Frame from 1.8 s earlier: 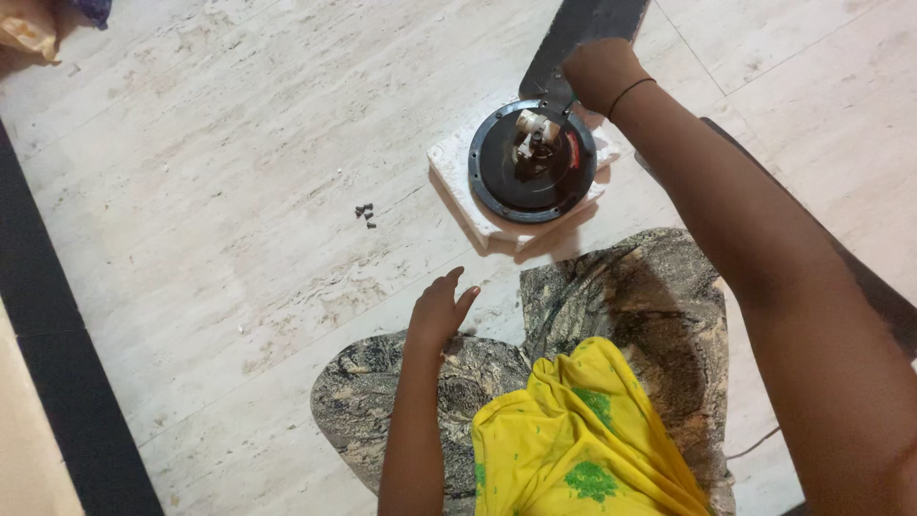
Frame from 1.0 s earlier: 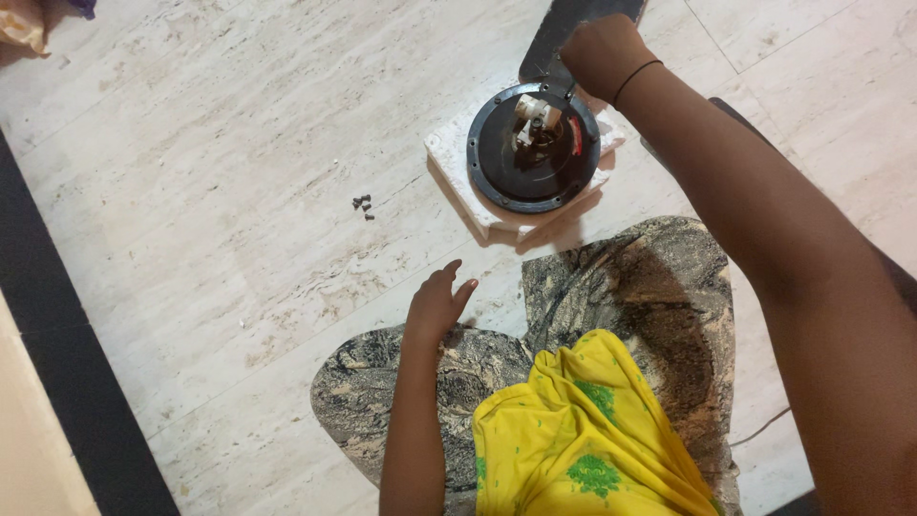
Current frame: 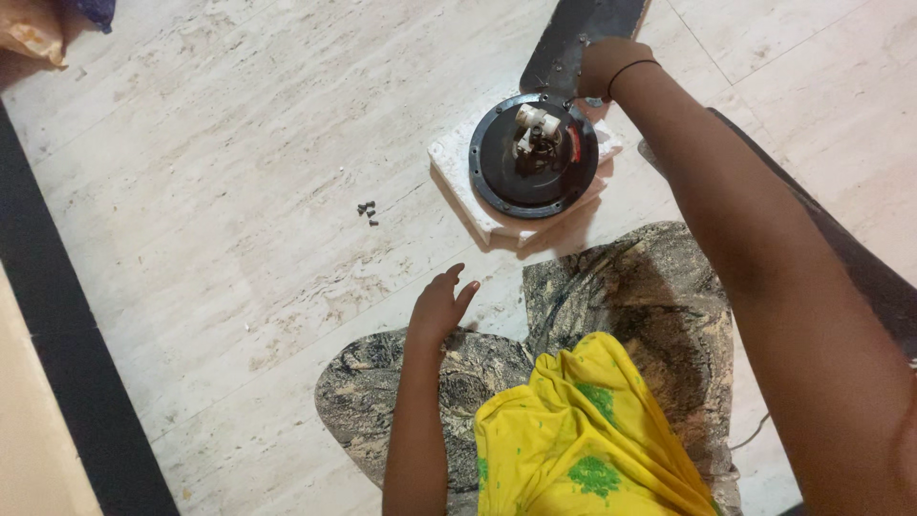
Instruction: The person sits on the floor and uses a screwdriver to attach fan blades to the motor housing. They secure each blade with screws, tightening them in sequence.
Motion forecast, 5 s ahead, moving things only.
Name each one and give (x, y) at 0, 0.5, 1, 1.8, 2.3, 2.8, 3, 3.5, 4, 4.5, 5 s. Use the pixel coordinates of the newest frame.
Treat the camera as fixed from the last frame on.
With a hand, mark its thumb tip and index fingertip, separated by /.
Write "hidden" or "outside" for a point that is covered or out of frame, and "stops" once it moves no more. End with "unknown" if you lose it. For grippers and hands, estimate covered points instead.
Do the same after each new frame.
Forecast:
right hand: (591, 90)/(599, 90) (582, 80)/(579, 80) (591, 87)/(593, 77) (596, 88)/(589, 85) (597, 82)/(591, 79) (587, 82)/(594, 70) (584, 69)/(601, 46) (600, 76)/(599, 78) (592, 84)/(595, 76) (606, 85)/(599, 82) (598, 85)/(586, 85)

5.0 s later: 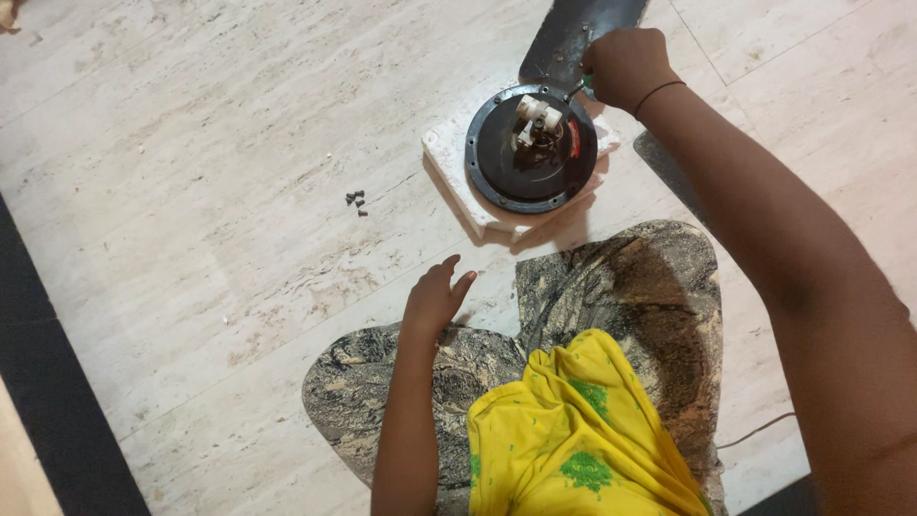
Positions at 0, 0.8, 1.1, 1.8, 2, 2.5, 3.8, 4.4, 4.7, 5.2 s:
green-handled screwdriver: (585, 82) (577, 91) (585, 79) (576, 98) (575, 105) (565, 109) (580, 115) (576, 118) (579, 118) (589, 112)
left hand: (473, 273)/(456, 257) (474, 274)/(458, 259) (472, 276)/(456, 260) (472, 282)/(456, 265) (474, 284)/(456, 270) (488, 297)/(470, 282) (489, 304)/(471, 286) stops
right hand: (601, 75)/(589, 75) (588, 65)/(594, 55) (597, 79)/(588, 73) (584, 75)/(592, 66) (585, 90)/(593, 75) (576, 96)/(573, 100) (593, 110)/(596, 103) (591, 101)/(587, 99) (596, 108)/(590, 104) (600, 104)/(591, 106)

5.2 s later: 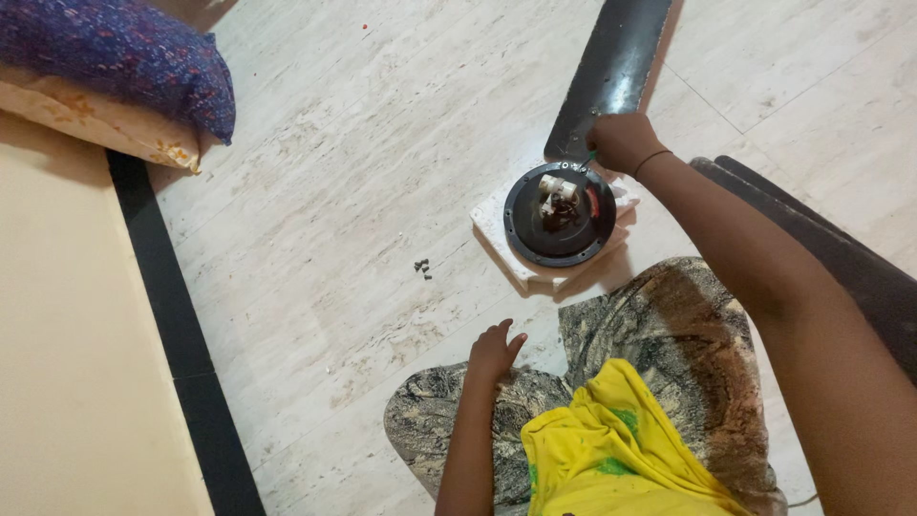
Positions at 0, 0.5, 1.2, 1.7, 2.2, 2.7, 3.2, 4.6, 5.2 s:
green-handled screwdriver: (592, 156) (592, 159) (602, 154) (589, 165) (584, 160) (585, 161) (587, 164) (434, 335) (446, 328)
left hand: (525, 336)/(510, 321) (526, 336)/(511, 320) (531, 337)/(516, 321) (530, 335)/(515, 320) (532, 334)/(517, 314) (531, 331)/(517, 314) (536, 335)/(521, 316) (411, 311)/(420, 305) (427, 301)/(440, 296)
right hand: (600, 148)/(593, 151) (602, 150)/(596, 154) (601, 148)/(612, 143) (596, 150)/(595, 155) (596, 145)/(597, 143) (595, 146)/(594, 147) (593, 156)/(595, 153) (412, 288)/(414, 279) (413, 297)/(413, 289)

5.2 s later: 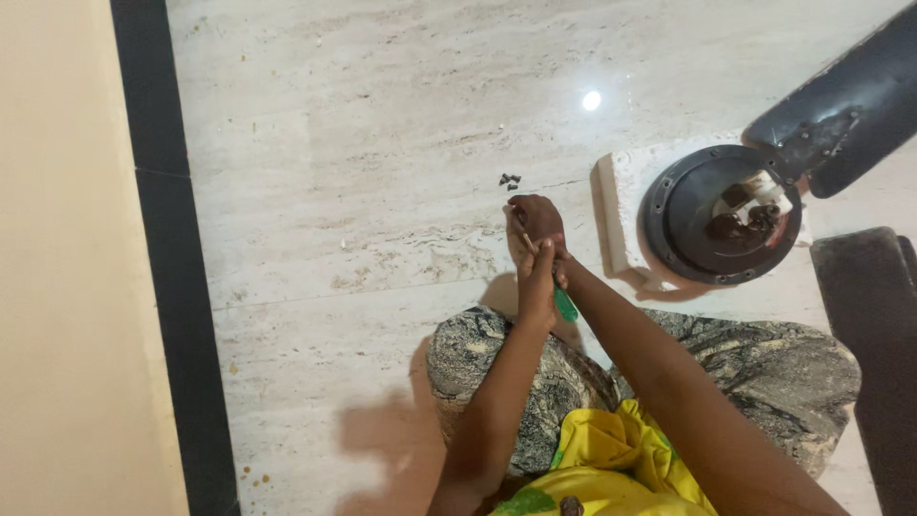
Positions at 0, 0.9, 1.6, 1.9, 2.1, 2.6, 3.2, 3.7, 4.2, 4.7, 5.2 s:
green-handled screwdriver: (553, 282) (529, 412) (525, 411) (531, 412) (532, 410) (530, 408) (528, 410) (527, 408) (564, 350) (767, 364) (891, 208)
small black screw: (509, 205) (753, 282) (743, 168) (739, 169) (741, 168) hidden hidden (752, 172) stops
left hand: (549, 242)/(560, 241) (534, 367)/(542, 348) (513, 368)/(524, 341) (520, 366)/(530, 339) (520, 365)/(530, 337) (519, 364)/(530, 335) (515, 362)/(530, 336) (514, 359)/(528, 335) (550, 312)/(554, 299) (641, 414)/(637, 367) (477, 401)/(496, 344)
right hand: (513, 218)/(515, 207) (796, 311)/(794, 296) (781, 176)/(779, 169) (777, 173)/(772, 167) (774, 173)/(765, 167) (765, 174)/(766, 174) (773, 179)/(767, 177) (766, 176)/(761, 179) (701, 387)/(704, 335) (806, 388)/(807, 350) (908, 221)/outside

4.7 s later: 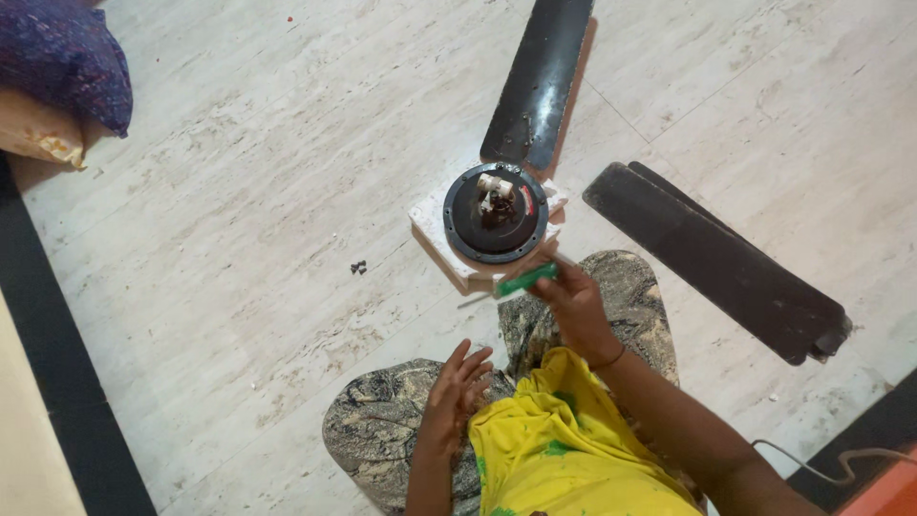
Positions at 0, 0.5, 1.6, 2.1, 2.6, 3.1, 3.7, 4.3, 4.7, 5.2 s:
green-handled screwdriver: (516, 284) (519, 152) (510, 141) stops
left hand: (458, 370)/(468, 342) (348, 436)/(367, 388) (349, 430)/(372, 385) (355, 426)/(375, 384) stops
right hand: (542, 284)/(536, 260) (536, 153)/(519, 135) (523, 138)/(508, 115) (525, 132)/(514, 114) (518, 130)/(508, 109) (512, 134)/(505, 111) stops

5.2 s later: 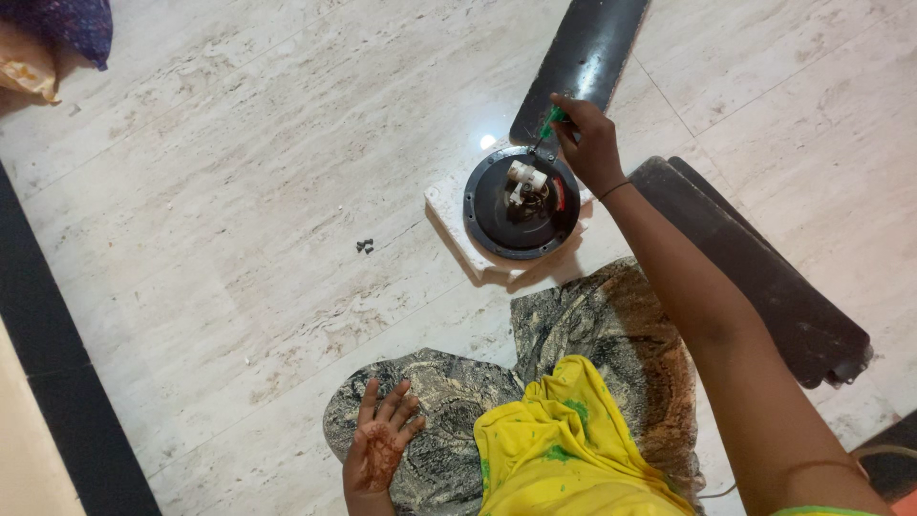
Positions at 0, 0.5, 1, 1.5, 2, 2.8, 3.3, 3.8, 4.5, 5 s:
left hand: (360, 426)/(378, 379) (360, 426)/(378, 378) (362, 422)/(378, 377) (361, 421)/(378, 376) (363, 419)/(378, 374) (361, 420)/(377, 375) (361, 423)/(376, 376) (363, 422)/(376, 376) outside (609, 465)/(616, 422)
right hand: (552, 124)/(552, 97) (555, 120)/(549, 93) (547, 124)/(539, 106) (549, 127)/(540, 103) (541, 125)/(536, 104) (547, 122)/(536, 101) (548, 120)/(535, 109) (536, 131)/(546, 115) (543, 121)/(547, 107) (557, 112)/(547, 103)

